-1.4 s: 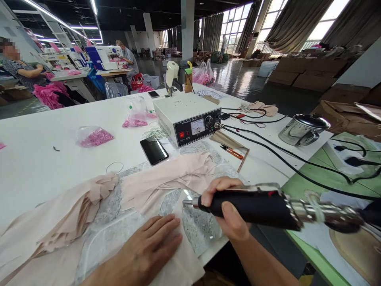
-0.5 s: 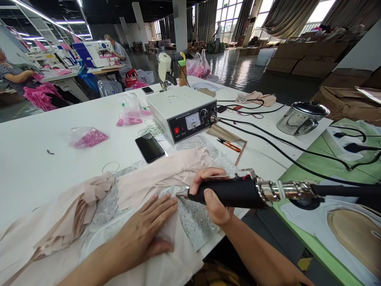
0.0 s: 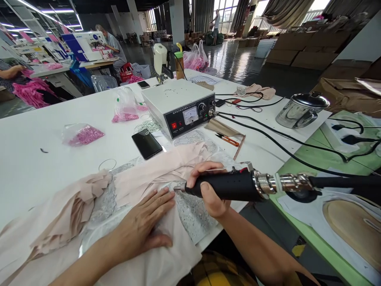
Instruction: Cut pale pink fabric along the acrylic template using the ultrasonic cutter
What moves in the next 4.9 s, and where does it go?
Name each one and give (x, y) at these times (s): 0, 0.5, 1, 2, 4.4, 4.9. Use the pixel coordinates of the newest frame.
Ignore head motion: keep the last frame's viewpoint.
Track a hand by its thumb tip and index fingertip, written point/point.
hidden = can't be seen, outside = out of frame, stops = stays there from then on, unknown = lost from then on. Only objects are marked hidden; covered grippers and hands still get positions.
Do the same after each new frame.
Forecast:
black handheld ultrasonic cutter: (231, 186) (228, 184) (239, 188) (243, 192) (223, 226) (223, 226)
pale pink fabric piece: (164, 256) (163, 255) (162, 256) (162, 259) outside outside
right hand: (200, 184)/(201, 173) (200, 182)/(201, 172) (212, 188)/(207, 181) (212, 196)/(207, 188) unknown

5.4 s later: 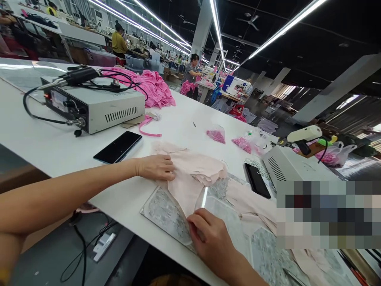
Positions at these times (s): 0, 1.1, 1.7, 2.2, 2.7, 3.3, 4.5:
black handheld ultrasonic cutter: (296, 279) (296, 279) (296, 279) outside outside outside outside
pale pink fabric piece: (186, 184) (195, 188) (194, 155) (194, 155) hidden hidden hidden
pale pink fabric piece: hidden hidden (298, 214) (298, 219) (294, 223) hidden (268, 250)
left hand: (175, 176)/(167, 181) (176, 174)/(171, 181) (190, 140)/(185, 140) (255, 200)/(255, 193) (256, 201)/(254, 194) unknown
right hand: (194, 220)/(186, 226) (219, 180)/(221, 187) (235, 165)/(235, 163) outside outside outside outside

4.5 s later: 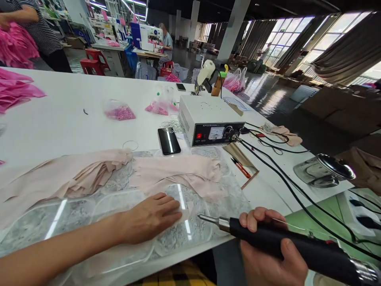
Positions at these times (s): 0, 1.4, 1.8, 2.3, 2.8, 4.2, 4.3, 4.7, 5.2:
black handheld ultrasonic cutter: (292, 249) (304, 256) (291, 241) (282, 232) (283, 227) (267, 218) (267, 218) (266, 217) (267, 214)
pale pink fabric piece: (122, 246) (134, 241) (136, 239) (137, 238) (137, 240) (135, 241) (135, 241) (135, 240) (135, 235)
left hand: (174, 219)/(184, 220) (185, 222)/(194, 222) (184, 222)/(196, 222) (183, 224)/(194, 223) (182, 225)/(195, 225) stops
right hand: (287, 234)/(268, 218) (298, 250)/(277, 225) (281, 243)/(267, 218) (279, 236)/(266, 215) (281, 228)/(265, 214) (258, 214)/(249, 204) (257, 213)/(249, 203) (255, 212)/(248, 202) (254, 212)/(247, 202)

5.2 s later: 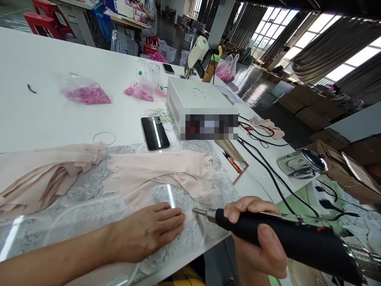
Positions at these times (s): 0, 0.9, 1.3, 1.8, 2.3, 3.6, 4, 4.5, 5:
black handheld ultrasonic cutter: (286, 238) (283, 242) (282, 242) (272, 242) (283, 254) (307, 270) (311, 267) (302, 251) (303, 248)
pale pink fabric piece: (110, 265) (104, 275) (104, 275) (103, 276) (105, 275) (106, 276) (112, 261) (116, 246) (121, 240)
left hand: (171, 237)/(185, 231) (171, 237)/(185, 230) (170, 237)/(181, 230) (171, 236)/(182, 229) (171, 237)/(182, 230) (164, 236)/(173, 225) (166, 239)/(177, 224) (162, 243)/(177, 229) (160, 244)/(160, 231)
right hand: (260, 224)/(251, 212) (264, 230)/(254, 218) (265, 232)/(254, 219) (254, 232)/(243, 220) (263, 240)/(249, 229) (270, 246)/(263, 231) (270, 242)/(260, 228) (266, 231)/(255, 218) (266, 226)/(255, 216)

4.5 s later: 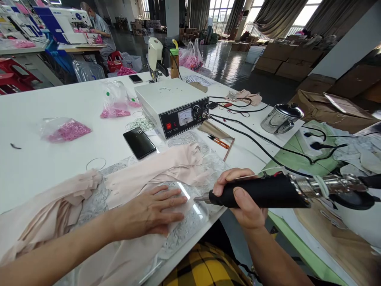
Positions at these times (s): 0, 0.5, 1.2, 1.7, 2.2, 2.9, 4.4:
black handheld ultrasonic cutter: (262, 191) (262, 189) (256, 191) (255, 215) (249, 214) (240, 220) (222, 243)
pale pink fabric piece: (131, 248) (135, 242) (135, 247) (136, 251) (133, 255) (135, 253) (132, 257)
left hand: (172, 233)/(182, 217) (170, 234)/(168, 224) (166, 239)/(173, 228) (168, 237)/(168, 230) (172, 235)/(167, 232) (169, 239)/(168, 228) (168, 240)/(165, 231)
right hand: (235, 188)/(227, 182) (234, 184)/(227, 180) (234, 186)/(226, 180) (238, 210)/(227, 197) (231, 208)/(222, 199) (225, 215)/(216, 205) (206, 240)/(197, 229)

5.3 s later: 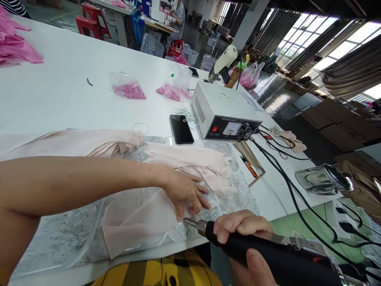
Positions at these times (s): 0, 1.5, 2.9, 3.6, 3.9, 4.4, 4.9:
black handheld ultrasonic cutter: (277, 256) (298, 260) (284, 234) (267, 214) (270, 215) (276, 216) (268, 209)
pale pink fabric piece: (146, 216) (166, 204) (178, 218) (176, 222) (176, 222) (175, 222) (174, 224)
left hand: (179, 222)/(183, 215) (179, 222)/(188, 219) (169, 228)/(182, 216) (172, 209)/(188, 204) (168, 207)/(190, 201) (170, 208)/(188, 202) (172, 209)/(190, 202)
right hand: (257, 248)/(245, 236) (275, 254)/(263, 233) (273, 225)/(261, 214) (255, 206)/(246, 197) (258, 207)/(247, 197) (261, 206)/(251, 195) (253, 201)/(246, 190)

